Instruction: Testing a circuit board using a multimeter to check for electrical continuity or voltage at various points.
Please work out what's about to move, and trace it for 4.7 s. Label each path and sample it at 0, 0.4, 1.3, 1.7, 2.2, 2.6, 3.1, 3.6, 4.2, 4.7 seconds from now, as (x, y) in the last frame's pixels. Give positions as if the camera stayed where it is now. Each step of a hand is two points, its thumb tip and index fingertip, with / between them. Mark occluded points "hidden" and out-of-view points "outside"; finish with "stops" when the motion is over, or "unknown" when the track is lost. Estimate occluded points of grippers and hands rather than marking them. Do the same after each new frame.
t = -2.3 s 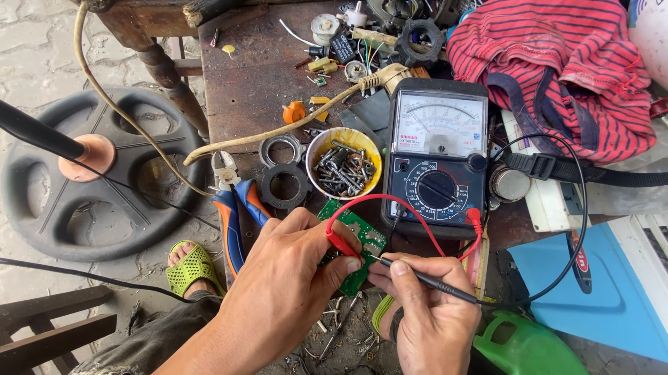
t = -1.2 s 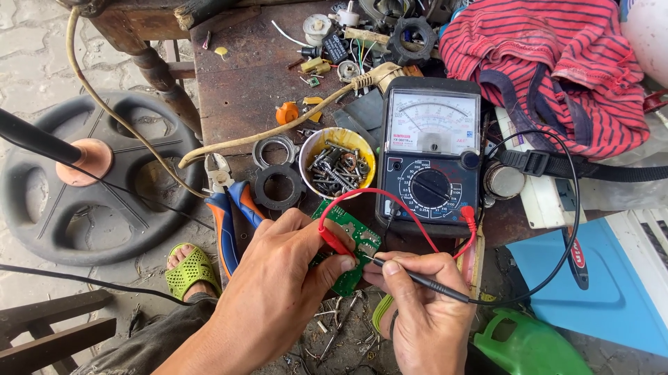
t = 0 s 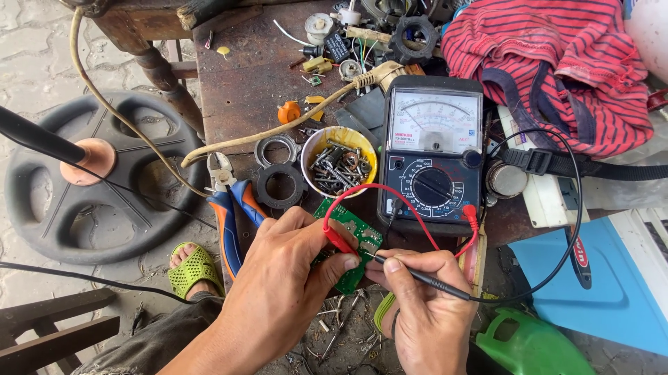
red multimeter probe: (339, 242) (343, 243) (345, 250) (344, 248) (342, 245) (342, 247) (342, 248) (343, 247) (284, 223) (277, 234)
black multimeter probe: (426, 279) (423, 280) (426, 281) (425, 280) (422, 286) (420, 287) (418, 289) (415, 291) (434, 290) (427, 300)
green circuit board: (348, 243) (349, 243) (348, 245) (348, 245) (347, 244) (345, 246) (341, 252) stops
left hand: (358, 255)/(350, 262) (360, 256)/(353, 260) (365, 257)/(350, 252) (365, 258)/(347, 248) (364, 256)/(345, 248) (364, 256)/(347, 243) (357, 257)/(348, 247) (356, 256)/(350, 244) (313, 240)/(313, 234) (299, 243)/(299, 237)
right hand: (392, 261)/(395, 263) (390, 261)/(396, 265) (391, 263)/(398, 265) (392, 261)/(397, 263) (385, 267)/(394, 270) (385, 268)/(394, 270) (383, 267)/(391, 270) (381, 267)/(387, 266) (396, 268)/(403, 264) (393, 286)/(403, 275)

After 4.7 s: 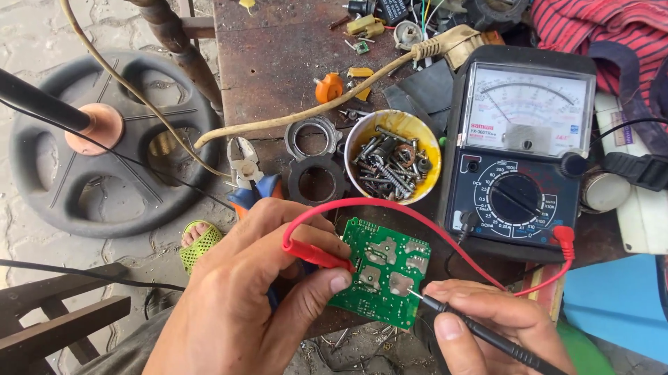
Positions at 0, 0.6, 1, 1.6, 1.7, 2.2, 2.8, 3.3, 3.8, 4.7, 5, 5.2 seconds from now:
red multimeter probe: (316, 255) (341, 258) (351, 265) (354, 265) (353, 264) (352, 262) (354, 258) (354, 258) (353, 256) (428, 275) outside outside
black multimeter probe: (491, 336) (484, 319) (472, 311) (472, 312) (470, 310) (457, 309) (462, 304) (454, 314) (459, 309) (524, 335) (587, 312) (541, 318)
left hand: (345, 270)/(344, 260) (369, 276)/(368, 267) (376, 285)/(375, 272) (377, 281)/(375, 267) (376, 281)/(375, 265) (380, 279)/(373, 268) (379, 277)/(374, 261) (376, 277)/(375, 248) (379, 275)/(372, 261) (405, 332)/(388, 316) outside/(420, 275) outside/(497, 350)
right hand: (445, 312)/(458, 300) (440, 295)/(449, 288) (428, 286)/(442, 282) (425, 286)/(438, 284) (423, 287)/(436, 284) (415, 283)/(423, 279) (418, 281)/(426, 277) (411, 293)/(421, 287) (413, 290)/(423, 284) (518, 338)/(463, 291) (615, 295)/(545, 299) (555, 293)/(503, 298)

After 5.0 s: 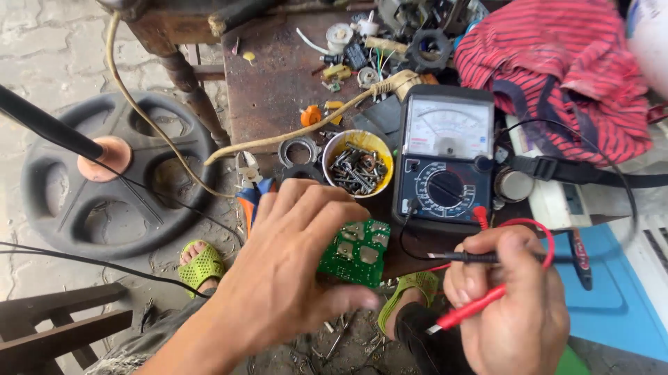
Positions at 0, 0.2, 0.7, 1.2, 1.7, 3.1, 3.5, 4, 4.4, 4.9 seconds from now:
red multimeter probe: (472, 308) (445, 329) (538, 320) (490, 312) (474, 323) (460, 302) (457, 301) (666, 275) (533, 328) outside
black multimeter probe: (491, 257) (465, 267) (426, 270) (382, 243) (382, 258) (384, 264) (395, 272) (588, 214) (567, 364) (638, 244)
left hand: (390, 313)/(373, 232) (428, 345)/(413, 261) (404, 300)/(402, 298) (387, 273)/(377, 263) (392, 297)/(375, 283) (407, 333)/(376, 301) (395, 323)/(389, 303) (447, 204)/(452, 183) (443, 190)/(433, 194) (435, 192)/(440, 195)
right hand: (504, 242)/(466, 253) (469, 246)/(441, 259) (612, 277)/(533, 270) (498, 322)/(462, 308) (484, 330)/(445, 313) (417, 311)/(418, 300) (397, 324)/(417, 307) (574, 268)/(598, 261) (479, 271)/(485, 279) (594, 287)/(635, 293)

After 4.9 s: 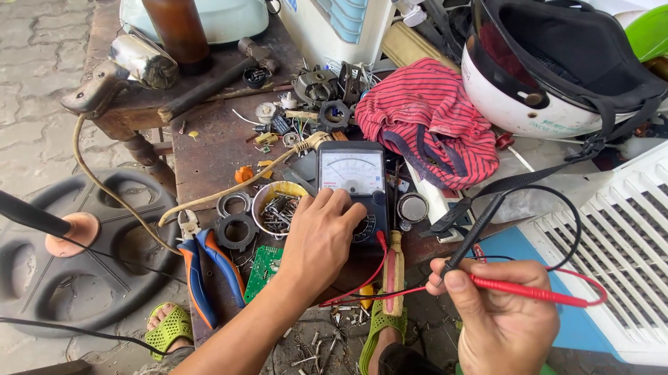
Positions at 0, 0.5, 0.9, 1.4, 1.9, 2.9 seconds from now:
red multimeter probe: (525, 292) (518, 285) (422, 306) (408, 308) (409, 300) (414, 294)
black multimeter probe: (473, 235) (465, 237) (358, 268) (346, 279) (351, 277) (355, 272)
left hand: (347, 220)/(353, 222) (361, 221)/(363, 213) (364, 278)/(364, 277) (355, 286)/(351, 269) (357, 282)/(352, 270) (360, 280)/(353, 274)
right hand: (452, 274)/(479, 273) (448, 279)/(468, 273) (366, 324)/(379, 312) (354, 323)/(369, 315) (360, 324)/(374, 313) (369, 312)/(374, 309)

